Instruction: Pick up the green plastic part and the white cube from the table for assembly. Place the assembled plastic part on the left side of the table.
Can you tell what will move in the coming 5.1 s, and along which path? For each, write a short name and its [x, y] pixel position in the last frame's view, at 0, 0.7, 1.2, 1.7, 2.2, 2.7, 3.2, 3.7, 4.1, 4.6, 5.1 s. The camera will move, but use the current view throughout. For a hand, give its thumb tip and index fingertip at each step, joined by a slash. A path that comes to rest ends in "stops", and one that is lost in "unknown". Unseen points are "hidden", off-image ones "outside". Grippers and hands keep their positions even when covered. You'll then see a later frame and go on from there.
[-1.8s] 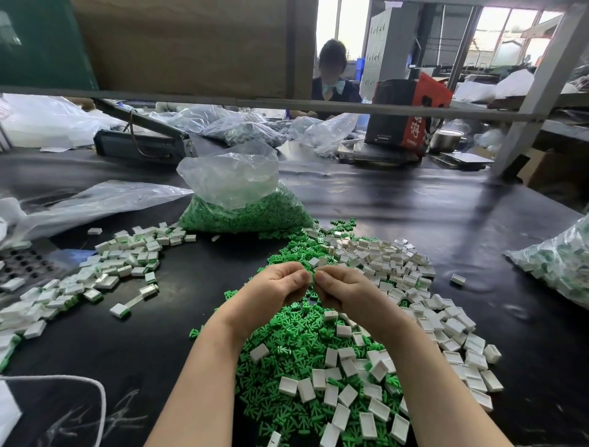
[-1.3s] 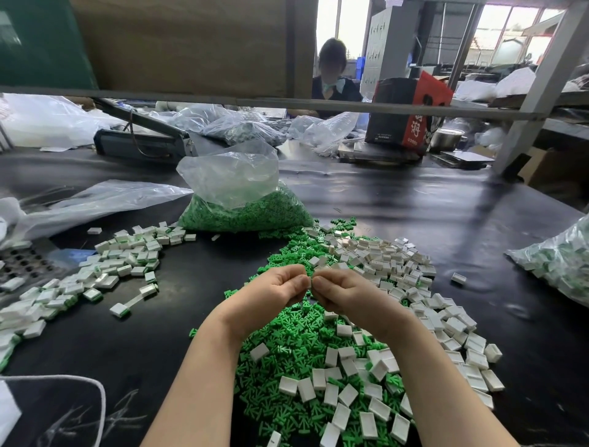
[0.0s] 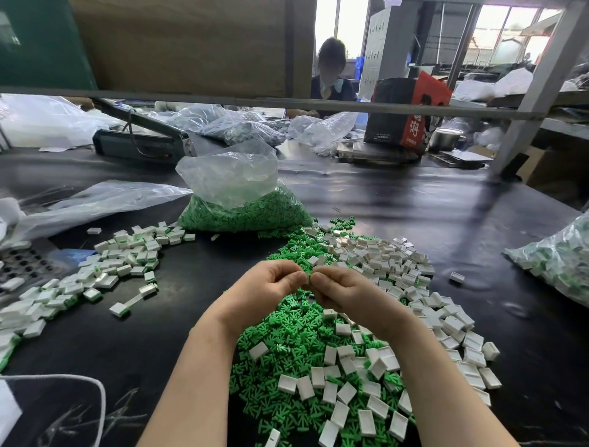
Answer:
white and green plastic part: [309, 277] [311, 266] [310, 267] [309, 266] [309, 263] hidden hidden hidden hidden [201, 259] [130, 279]
left hand: [307, 277]/[311, 286] [311, 269]/[317, 264] [307, 268]/[316, 265] [306, 266]/[313, 262] [304, 263]/[310, 258] [312, 264]/[315, 265] [311, 273]/[315, 273] [311, 272]/[314, 276] [304, 270]/[310, 275] [204, 254]/[211, 253] [166, 265]/[191, 254]
right hand: [308, 279]/[316, 297] [314, 259]/[294, 276] [312, 259]/[292, 275] [312, 257]/[293, 274] [312, 252]/[280, 264] [308, 259]/[290, 275] [306, 269]/[288, 268] [304, 270]/[291, 267] [300, 263]/[283, 272] [398, 254]/[406, 260] [384, 281]/[392, 260]

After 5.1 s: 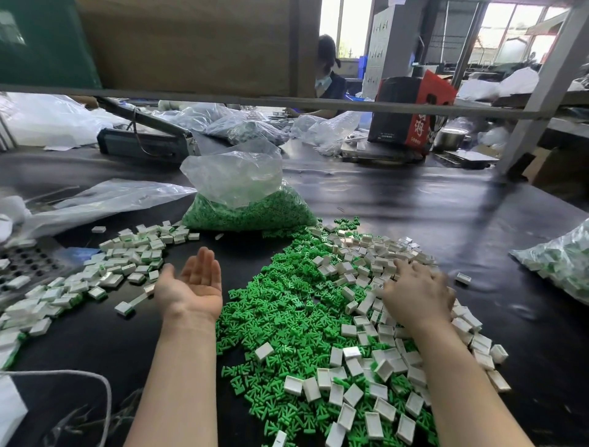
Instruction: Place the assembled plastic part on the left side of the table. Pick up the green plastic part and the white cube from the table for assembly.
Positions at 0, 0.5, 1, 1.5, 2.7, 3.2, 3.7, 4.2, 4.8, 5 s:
white plastic cube: hidden hidden hidden [326, 266] [311, 268] [310, 267] [307, 262] [306, 259] [309, 259] [311, 260]
small green plastic clip: hidden hidden hidden hidden hidden [314, 268] [325, 263] [325, 259] [318, 257] [316, 259]
left hand: [171, 264]/[196, 253] [257, 250]/[266, 249] [309, 303]/[307, 293] [299, 288]/[299, 286] [315, 273]/[309, 270] [312, 266]/[310, 265] [314, 267]/[304, 262] [311, 264]/[309, 252] [312, 259]/[308, 251] [314, 259]/[308, 254]
right hand: [390, 282]/[398, 260] [384, 272]/[387, 271] [328, 274]/[322, 270] [332, 267]/[330, 259] [315, 270]/[309, 262] [316, 269]/[315, 269] [324, 266]/[326, 255] [323, 263]/[322, 247] [322, 257]/[320, 249] [320, 259]/[321, 255]

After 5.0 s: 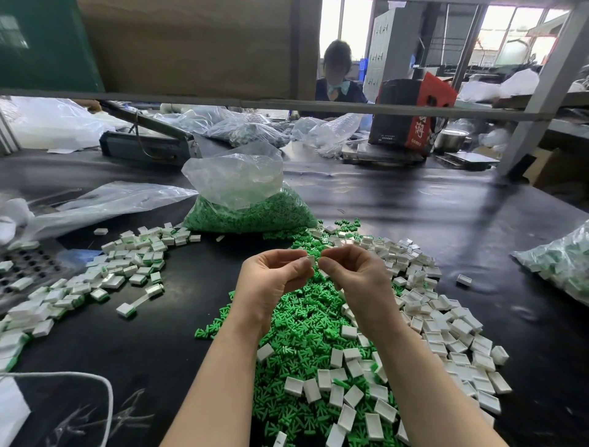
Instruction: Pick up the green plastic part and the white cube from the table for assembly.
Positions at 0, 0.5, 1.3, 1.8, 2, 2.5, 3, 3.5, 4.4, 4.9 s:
white plastic cube: [311, 262] [313, 268] [314, 276] [315, 280] [315, 279] [315, 279] [314, 282] [313, 287] [311, 277] [314, 274]
left hand: [314, 261]/[309, 255] [311, 267]/[311, 262] [314, 278]/[314, 289] [312, 280]/[313, 288] [312, 279]/[311, 287] [310, 277]/[310, 289] [312, 279]/[310, 293] [313, 286]/[307, 300] [308, 269]/[308, 289] [314, 269]/[314, 287]
right hand: [320, 261]/[321, 257] [318, 269]/[316, 284] [317, 279]/[326, 296] [314, 282]/[324, 298] [314, 282]/[323, 298] [315, 277]/[319, 302] [313, 283]/[326, 304] [311, 290]/[322, 308] [313, 277]/[323, 299] [314, 278]/[317, 298]

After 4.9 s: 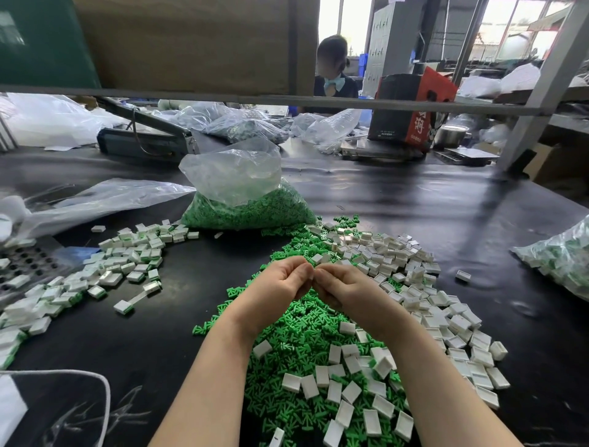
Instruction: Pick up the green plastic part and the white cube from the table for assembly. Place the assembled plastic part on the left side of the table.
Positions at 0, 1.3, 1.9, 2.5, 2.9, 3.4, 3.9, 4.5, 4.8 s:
white plastic cube: [312, 270] [311, 262] hidden hidden hidden [194, 260] [140, 276] stops
small green plastic clip: hidden [312, 264] hidden hidden hidden hidden [138, 281] stops
white plastic cube: hidden hidden hidden hidden hidden hidden hidden [326, 266] [315, 260]
left hand: [312, 266]/[313, 283] [310, 261]/[316, 262] [311, 270]/[313, 269] [313, 269]/[316, 271] [310, 264]/[313, 268] [195, 257]/[200, 256] [179, 249]/[188, 239] [317, 273]/[318, 252] [326, 264]/[325, 253]
right hand: [312, 274]/[315, 294] [318, 250]/[294, 277] [310, 259]/[293, 279] [307, 259]/[292, 277] [307, 257]/[291, 277] [357, 263]/[357, 268] [347, 269]/[351, 265] [328, 266]/[328, 254] [319, 262]/[326, 251]

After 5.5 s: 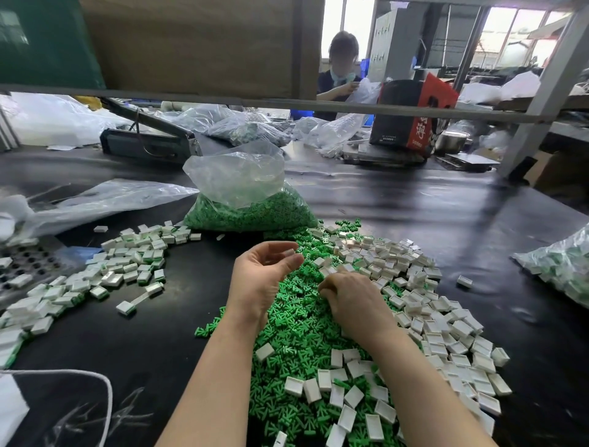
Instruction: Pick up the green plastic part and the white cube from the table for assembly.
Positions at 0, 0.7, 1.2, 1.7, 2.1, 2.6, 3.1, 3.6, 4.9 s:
white plastic cube: [289, 253] [306, 253] [310, 259] [313, 262] [315, 269] [318, 280] [317, 286] [314, 281] [313, 282]
small green plastic clip: hidden [324, 254] [322, 256] [318, 261] [318, 269] hidden hidden hidden hidden
left hand: [303, 258]/[297, 246] [310, 253]/[309, 252] [313, 257]/[311, 257] [315, 262]/[313, 261] [312, 268]/[312, 271] [317, 279]/[312, 293] [314, 284]/[309, 296] [314, 278]/[307, 291] [312, 280]/[306, 290]
right hand: [320, 284]/[320, 285] [325, 256]/[323, 252] [323, 255]/[325, 252] [320, 261]/[320, 259] [322, 268]/[325, 291] [318, 282]/[328, 301] [317, 287]/[332, 306] [318, 280]/[326, 301] [315, 279]/[321, 303]

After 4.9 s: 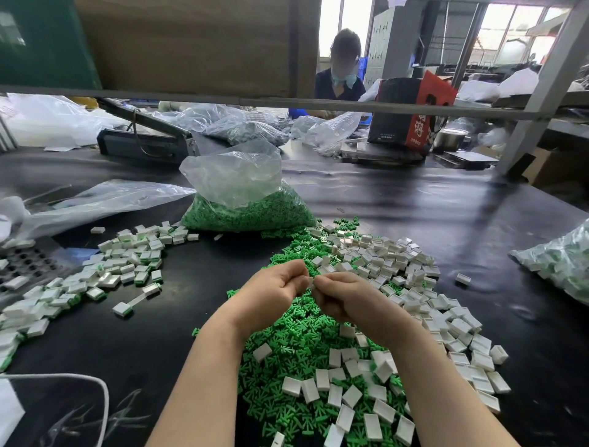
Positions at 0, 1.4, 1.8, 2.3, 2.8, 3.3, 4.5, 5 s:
white plastic cube: [310, 281] [312, 284] [312, 287] [309, 284] [311, 281] [309, 280] [315, 268] [313, 271]
left hand: [309, 280]/[303, 290] [311, 281]/[303, 293] [310, 284]/[306, 295] [306, 283]/[302, 294] [309, 279]/[303, 291] [307, 278]/[305, 290] [313, 271]/[314, 282] [311, 272]/[317, 281]
right hand: [312, 278]/[319, 302] [313, 283]/[324, 303] [312, 289]/[323, 306] [310, 287]/[321, 305] [312, 284]/[321, 300] [309, 282]/[319, 298] [316, 262]/[303, 281] [314, 262]/[299, 278]

